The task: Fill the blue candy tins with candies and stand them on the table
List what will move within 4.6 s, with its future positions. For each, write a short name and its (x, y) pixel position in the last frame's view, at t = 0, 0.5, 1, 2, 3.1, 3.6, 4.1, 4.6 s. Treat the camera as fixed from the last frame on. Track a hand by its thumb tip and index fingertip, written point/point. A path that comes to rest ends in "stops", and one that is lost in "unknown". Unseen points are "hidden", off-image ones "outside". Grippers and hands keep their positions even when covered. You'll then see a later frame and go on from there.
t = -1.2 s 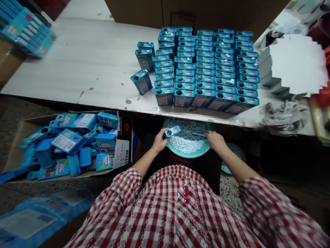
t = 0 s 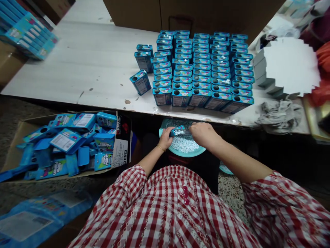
metal scoop: (185, 130) (193, 138) (192, 139) (184, 133) (203, 131) (197, 128) (186, 127) (199, 130)
blue candy tin: (177, 132) (168, 130) (162, 127) (173, 131) (181, 129) (178, 129) (165, 127) (141, 84)
blue candy tin: (140, 82) (140, 82) (140, 82) (140, 82) (140, 82) (140, 82) (140, 82) (137, 75)
left hand: (173, 137)/(175, 129) (165, 137)/(167, 128) (160, 133)/(160, 125) (168, 138)/(172, 129) (182, 135)/(179, 127) (178, 135)/(177, 127) (163, 132)/(161, 124) (142, 93)/(130, 76)
right hand: (194, 131)/(192, 133) (204, 139)/(200, 140) (203, 140)/(197, 139) (196, 134)/(189, 132) (217, 136)/(210, 132) (211, 135)/(205, 129) (205, 133)/(197, 126) (209, 137)/(205, 132)

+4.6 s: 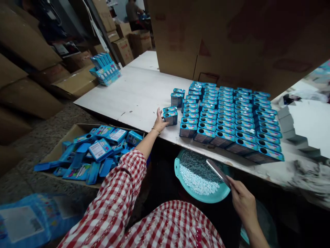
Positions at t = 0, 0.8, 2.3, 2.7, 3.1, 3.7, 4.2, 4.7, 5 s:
metal scoop: (219, 172) (214, 172) (210, 166) (197, 172) (206, 169) (206, 172) (197, 174) (198, 173) (204, 170)
blue candy tin: (171, 117) (174, 106) stops
blue candy tin: (170, 110) (176, 99) stops
blue candy tin: (135, 138) (135, 138) (162, 200) (169, 172) (186, 163) (195, 169) (184, 160) (183, 157) (192, 163)
left hand: (169, 123)/(163, 109) (168, 117)/(164, 110) (157, 209)/(166, 192) (167, 177)/(166, 166) (184, 168)/(183, 159) (193, 172)/(195, 165) (184, 166)/(181, 158) (183, 162)/(179, 155) (189, 166)/(190, 160)
right hand: (230, 185)/(225, 177) (222, 185)/(220, 177) (216, 177)/(213, 177) (201, 176)/(197, 173) (217, 179)/(211, 174) (220, 176)/(214, 175) (205, 180)/(200, 179) (210, 181)/(203, 177) (219, 178)/(210, 175)

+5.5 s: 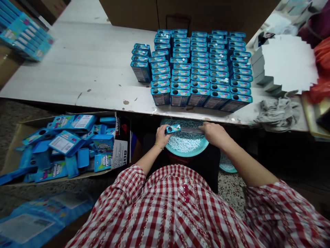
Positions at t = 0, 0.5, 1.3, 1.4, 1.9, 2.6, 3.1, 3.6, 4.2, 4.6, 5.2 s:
metal scoop: (191, 128) (181, 139) (183, 131) (182, 130) (182, 136) (187, 132) (182, 131) (185, 131) (199, 132) (198, 135) (190, 135)
blue candy tin: (173, 129) (166, 126) (177, 131) (177, 131) (165, 126) (170, 128) (177, 131) (177, 131) (178, 132) (175, 132) (173, 131)
left hand: (172, 133)/(170, 127) (167, 129)/(162, 124) (174, 133)/(175, 128) (174, 133)/(175, 128) (167, 131)/(162, 126) (171, 131)/(168, 125) (173, 135)/(176, 129) (175, 136)/(175, 129) (176, 136)/(176, 130) (178, 136)/(174, 130) (171, 135)/(171, 128)
right hand: (203, 131)/(198, 132) (186, 141)/(181, 140) (191, 130)/(188, 132) (191, 129)/(189, 131) (189, 139)/(186, 139) (198, 138)/(191, 137) (189, 132)/(188, 130) (190, 132)/(190, 130) (211, 135)/(206, 135) (207, 138)/(203, 136) (197, 138)/(193, 135)

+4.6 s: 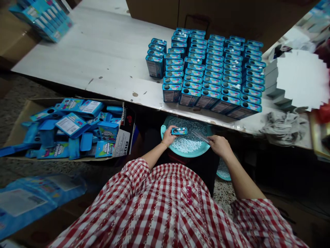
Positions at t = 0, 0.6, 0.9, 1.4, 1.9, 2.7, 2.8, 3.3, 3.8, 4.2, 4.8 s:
metal scoop: (201, 137) (192, 137) (188, 138) (187, 137) (188, 134) (187, 133) (188, 132) (184, 134) (179, 136) (191, 131) (186, 132)
blue candy tin: (179, 131) (177, 129) (172, 130) (149, 78) (153, 70) stops
blue candy tin: (108, 131) (108, 131) (108, 131) (108, 131) (108, 131) (125, 134) (144, 136) (168, 158) (161, 138) (172, 129) (179, 133)
left hand: (180, 135)/(178, 128) (174, 133)/(175, 126) (170, 134)/(169, 126) (150, 84)/(146, 74) (111, 103)/(106, 96) (120, 125)/(121, 122) (137, 130)/(139, 130) (164, 166)/(168, 156) (161, 140)/(159, 134) (172, 134)/(172, 127) (175, 136)/(179, 130)
right hand: (210, 141)/(205, 139) (199, 140)/(195, 137) (193, 141)/(191, 140) (193, 142)/(190, 142) (193, 139)/(193, 139) (193, 138)/(192, 138) (194, 138)/(193, 137) (190, 141)/(188, 140) (188, 141)/(184, 140) (199, 136)/(195, 136) (193, 131)/(192, 131)

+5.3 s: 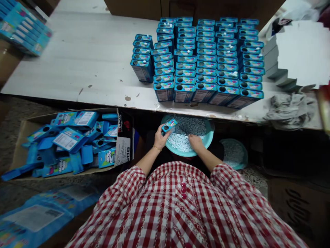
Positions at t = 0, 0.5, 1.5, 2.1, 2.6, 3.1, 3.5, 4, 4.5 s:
metal scoop: (185, 133) (186, 133) (189, 130) (190, 134) (179, 136) (185, 130) (189, 128) (191, 129) (181, 135)
blue candy tin: (169, 125) (166, 123) (180, 129) (171, 128) (165, 124) (176, 128) (175, 127) (171, 128) (168, 126)
left hand: (170, 132)/(166, 125) (168, 128)/(164, 121) (176, 134)/(178, 126) (171, 133)/(169, 126) (166, 129)/(162, 122) (174, 133)/(174, 125) (173, 133)/(173, 126) (170, 133)/(168, 126) (168, 131)/(164, 125)
right hand: (192, 138)/(189, 138) (195, 138)/(190, 136) (197, 129)/(195, 130) (197, 137)/(193, 137) (189, 140)/(185, 137) (198, 133)/(193, 134) (202, 131)/(196, 131) (199, 134)/(195, 134) (188, 139)/(183, 138)

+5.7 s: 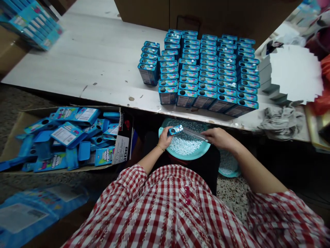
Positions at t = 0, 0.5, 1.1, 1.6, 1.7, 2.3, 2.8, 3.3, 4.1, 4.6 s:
metal scoop: (194, 133) (178, 137) (187, 135) (188, 137) stops
blue candy tin: (175, 130) (169, 128) (175, 131) (177, 132) (177, 132) (169, 130) (169, 133) (151, 120) (114, 129) (114, 129)
left hand: (173, 135)/(173, 128) (169, 133)/(165, 127) (172, 136)/(172, 128) (173, 136)/(174, 129) (172, 136)/(174, 129) (164, 136)/(167, 128) (165, 138)/(163, 130) (147, 125)/(142, 116) (103, 124)/(96, 114) (70, 136)/(68, 132)
right hand: (204, 138)/(197, 138) (186, 142)/(181, 140) (199, 140)/(193, 138) (200, 138)/(193, 137) (202, 140)/(195, 139) (199, 144)/(194, 141) (196, 142)/(192, 140) stops

